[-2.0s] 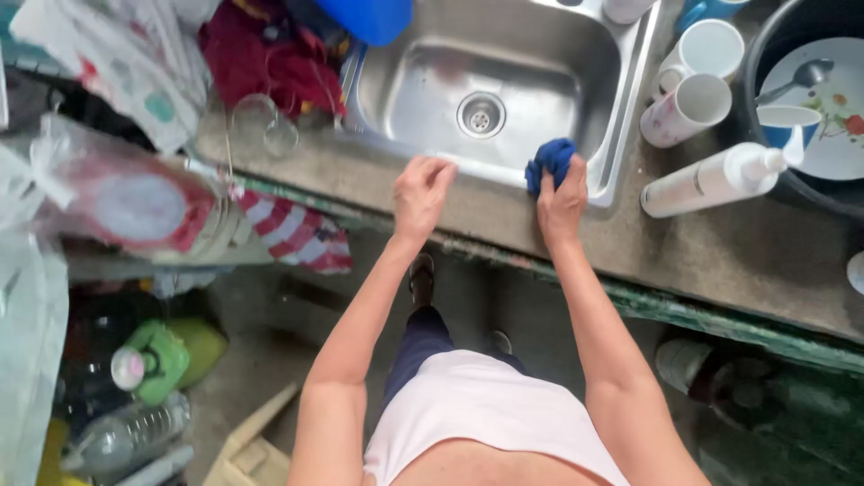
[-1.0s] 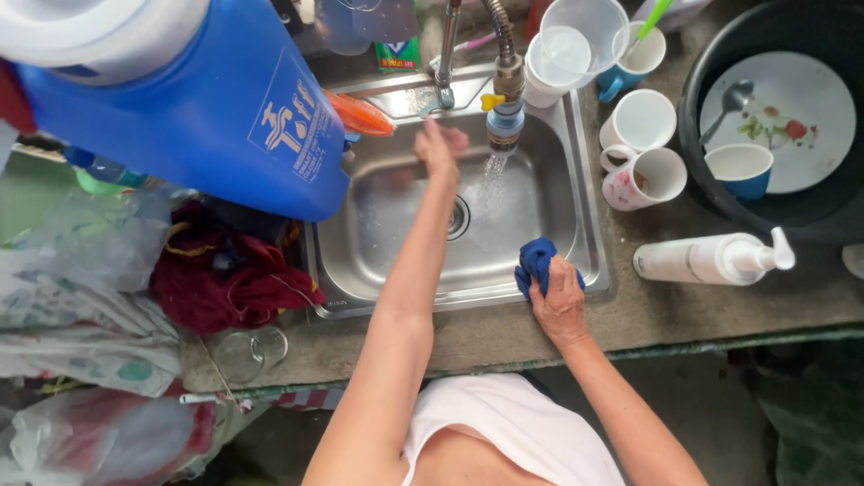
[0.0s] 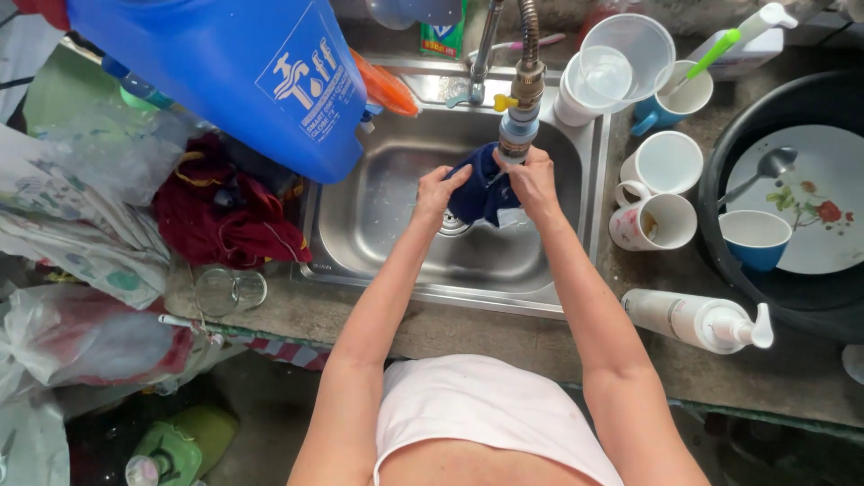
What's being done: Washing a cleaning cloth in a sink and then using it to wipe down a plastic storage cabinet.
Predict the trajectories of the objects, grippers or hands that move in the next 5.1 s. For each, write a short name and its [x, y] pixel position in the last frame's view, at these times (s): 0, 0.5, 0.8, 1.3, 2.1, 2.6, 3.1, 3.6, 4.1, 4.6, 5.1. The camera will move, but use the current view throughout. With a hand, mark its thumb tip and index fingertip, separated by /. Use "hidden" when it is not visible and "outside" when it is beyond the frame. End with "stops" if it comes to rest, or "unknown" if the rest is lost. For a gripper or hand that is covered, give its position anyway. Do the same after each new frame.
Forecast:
dark blue cleaning cloth: [479, 189] [506, 186] [500, 195] [510, 180] [507, 180] [506, 181] [538, 200] [490, 199] [535, 182] [486, 171] [498, 183]
left hand: [469, 169]/[467, 174] [485, 161]/[498, 171] [494, 167]/[487, 164] [514, 171]/[512, 155] [484, 156]/[498, 166] [489, 200]/[493, 192] [483, 164]/[492, 177] [495, 166]/[503, 164] [503, 194]/[502, 176] [471, 183]/[474, 152] [483, 180]/[512, 167]
right hand: [495, 153]/[499, 151] [470, 174]/[482, 169] [518, 143]/[523, 140] [546, 121]/[547, 116] [492, 164]/[506, 156] [563, 117]/[564, 126] [478, 165]/[475, 161] [512, 162]/[518, 160] [578, 122]/[581, 126] [489, 200]/[497, 167] [491, 168]/[493, 127]

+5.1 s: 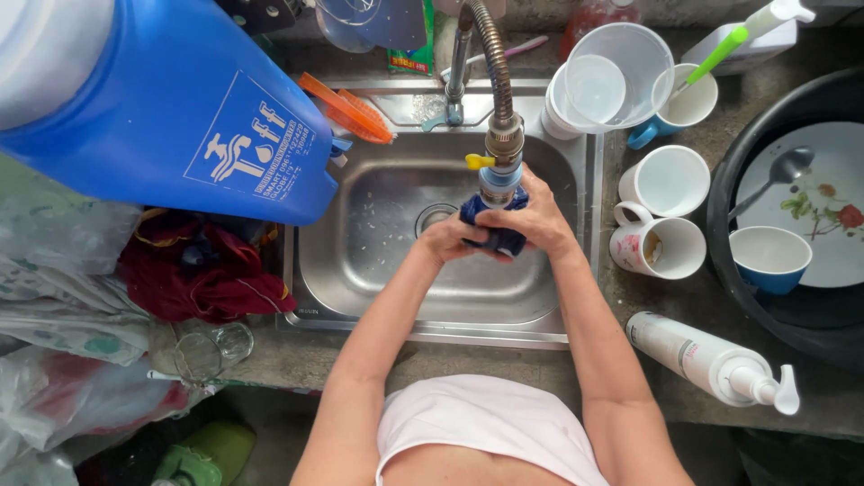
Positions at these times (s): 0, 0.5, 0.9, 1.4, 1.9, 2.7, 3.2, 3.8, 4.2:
dark blue cleaning cloth: [494, 224] [484, 206] [488, 211] [472, 213] [479, 260] [447, 248] [410, 247] [457, 240] [446, 271]
white pump soap bottle: [703, 359] [703, 359] [703, 359] [703, 359] [703, 359] [663, 350] [512, 220] stops
teal faucet lever: [436, 121] [436, 121] [436, 121] [447, 112] stops
left hand: [478, 221]/[508, 198] [518, 226]/[507, 187] [492, 202]/[480, 168] [439, 111]/[439, 104] [493, 226]/[489, 198] [448, 243]/[438, 232] [390, 241]/[403, 219] [462, 258]/[461, 233] [399, 258]/[401, 242]
right hand: [485, 216]/[483, 166] [461, 173]/[463, 168] [482, 174]/[488, 153] [468, 187]/[474, 179] [494, 222]/[490, 214] [634, 363]/[711, 349] [505, 237]/[515, 195] [508, 258]/[525, 215] [469, 278]/[483, 262]

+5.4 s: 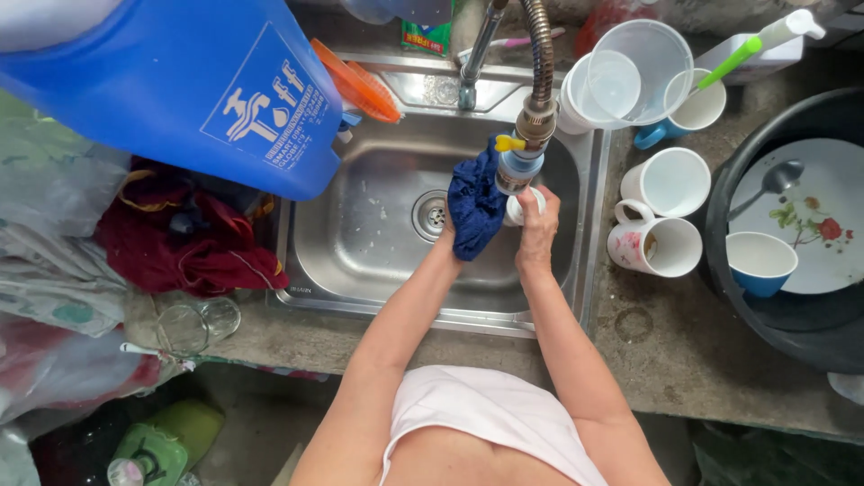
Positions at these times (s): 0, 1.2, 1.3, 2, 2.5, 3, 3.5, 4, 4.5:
dark blue cleaning cloth: [477, 200] [470, 206] [468, 206] [329, 259] [389, 268] [516, 247] [489, 237] [489, 242] [485, 245]
white pump soap bottle: [524, 207] [518, 210] [515, 208] [413, 183] [387, 177] stops
left hand: [506, 183]/[498, 139] [495, 193]/[496, 164] [494, 194]/[492, 165] [295, 234]/[328, 211] [341, 242]/[386, 218] [479, 217]/[517, 224] [472, 214]/[488, 216] [475, 205]/[492, 211] [481, 216]/[486, 229]
right hand: [529, 186]/[537, 181] [513, 195]/[523, 187] [510, 195]/[523, 187] [394, 201]/[410, 166] [432, 198]/[437, 168] [566, 209]/[556, 214] [468, 240]/[473, 234] [515, 192]/[516, 195] [495, 202]/[497, 211]

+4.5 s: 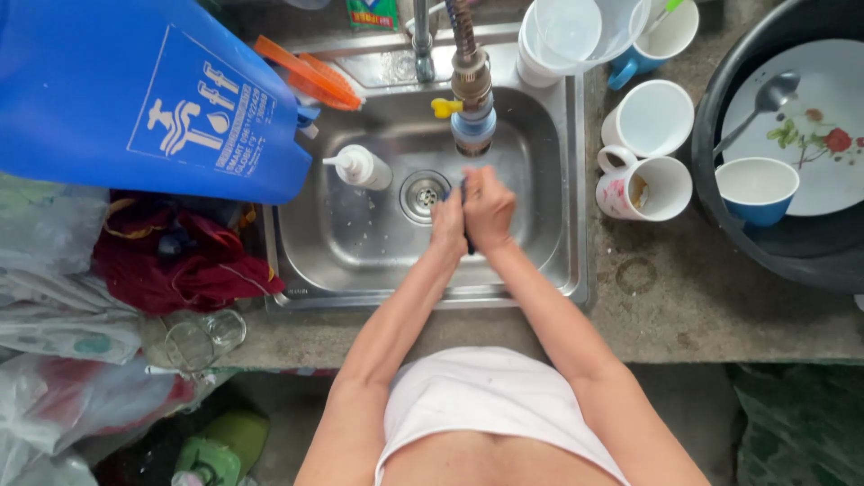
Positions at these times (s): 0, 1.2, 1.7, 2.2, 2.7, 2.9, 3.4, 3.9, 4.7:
dark blue cleaning cloth: [466, 223] [480, 201] [469, 211] [475, 198] [460, 203] [455, 202] [473, 191] [444, 180] [456, 173]
teal faucet lever: [424, 70] [424, 70] [424, 70] [424, 70] [424, 70] [424, 70] [424, 70] [406, 75] [400, 86]
left hand: [460, 194]/[467, 206] [443, 181]/[454, 178] [458, 181]/[471, 191] [451, 169]/[473, 171] [458, 184]/[472, 194] [450, 181]/[468, 187] [431, 99]/[393, 83] [389, 68]/[407, 75] [468, 151]/[484, 144]
right hand: [464, 178]/[468, 187] [494, 178]/[493, 172] [479, 154]/[483, 157] [490, 146]/[493, 155] [471, 157]/[473, 164] [465, 166]/[467, 167] [467, 150]/[477, 139] [438, 147]/[448, 138] [428, 166]/[442, 167]

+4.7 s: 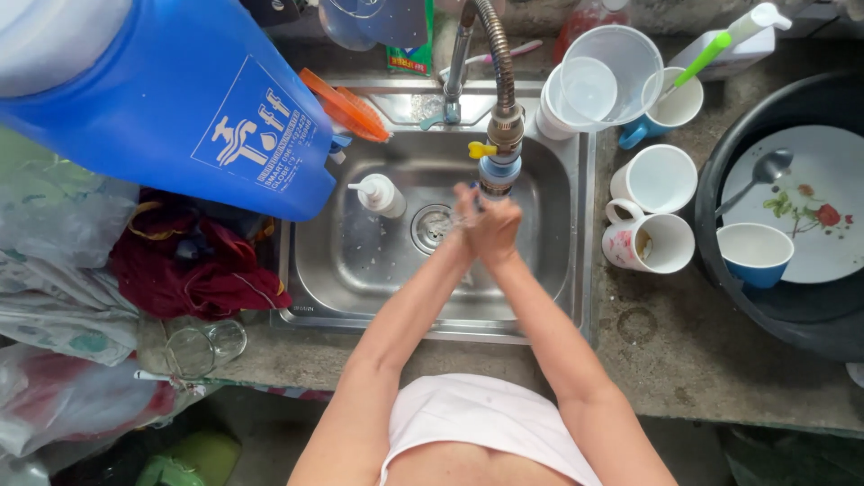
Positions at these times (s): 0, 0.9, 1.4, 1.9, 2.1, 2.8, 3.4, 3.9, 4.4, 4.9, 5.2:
dark blue cleaning cloth: [478, 204] [501, 232] [480, 229] [502, 212] [477, 223] [490, 223] [494, 244] [488, 226] [502, 219] [483, 227] [480, 211]
left hand: [489, 185]/[504, 181] [473, 202]/[483, 217] [474, 196]/[487, 205] [479, 193]/[471, 188] [472, 193]/[487, 199] [470, 190]/[487, 184] [483, 199]/[494, 206] [473, 216]/[480, 190] [502, 212]/[507, 198] [466, 196]/[484, 192] [474, 192]/[484, 195]
right hand: [455, 194]/[469, 196] [452, 220]/[452, 214] [483, 187]/[494, 185] [523, 184]/[529, 179] [447, 216]/[470, 193] [520, 170]/[511, 167] [494, 175]/[501, 170] [478, 186]/[477, 182] [552, 168]/[544, 166] [463, 210]/[470, 212] [479, 198]/[491, 189]

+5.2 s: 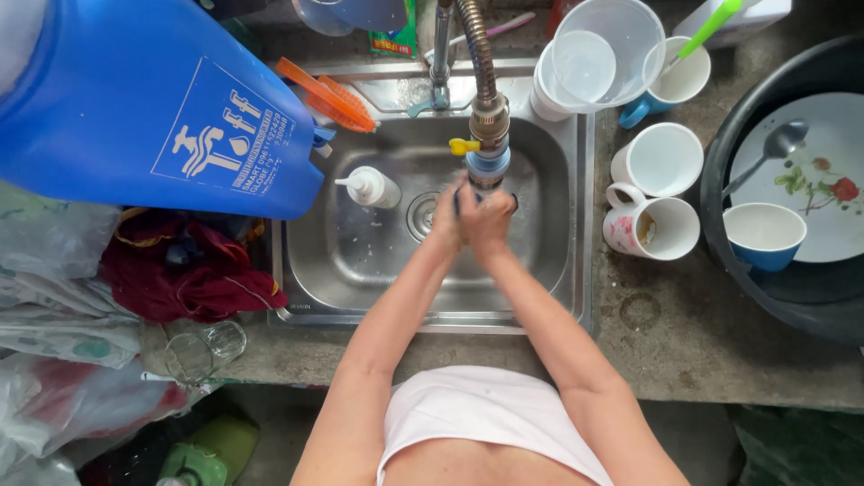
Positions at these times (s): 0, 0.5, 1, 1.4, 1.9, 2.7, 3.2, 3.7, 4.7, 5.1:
dark blue cleaning cloth: [467, 201] [460, 211] [494, 211] [476, 205] [484, 211] [452, 210] [471, 227] [469, 223] [485, 208] [472, 221]
left hand: [462, 181]/[472, 184] [451, 167]/[468, 173] [463, 185]/[478, 185] [481, 208]/[469, 187] [487, 196]/[495, 179] [453, 178]/[461, 188] [476, 204]/[485, 191] [461, 180]/[468, 186] [456, 172]/[468, 175] [469, 186]/[475, 189]
right hand: [463, 189]/[475, 179] [471, 191]/[480, 182] [452, 184]/[457, 178] [499, 159]/[488, 145] [524, 180]/[505, 196] [457, 204]/[466, 203] [510, 166]/[486, 167] [466, 173]/[478, 168] [521, 165]/[480, 169] [474, 175]/[490, 163]

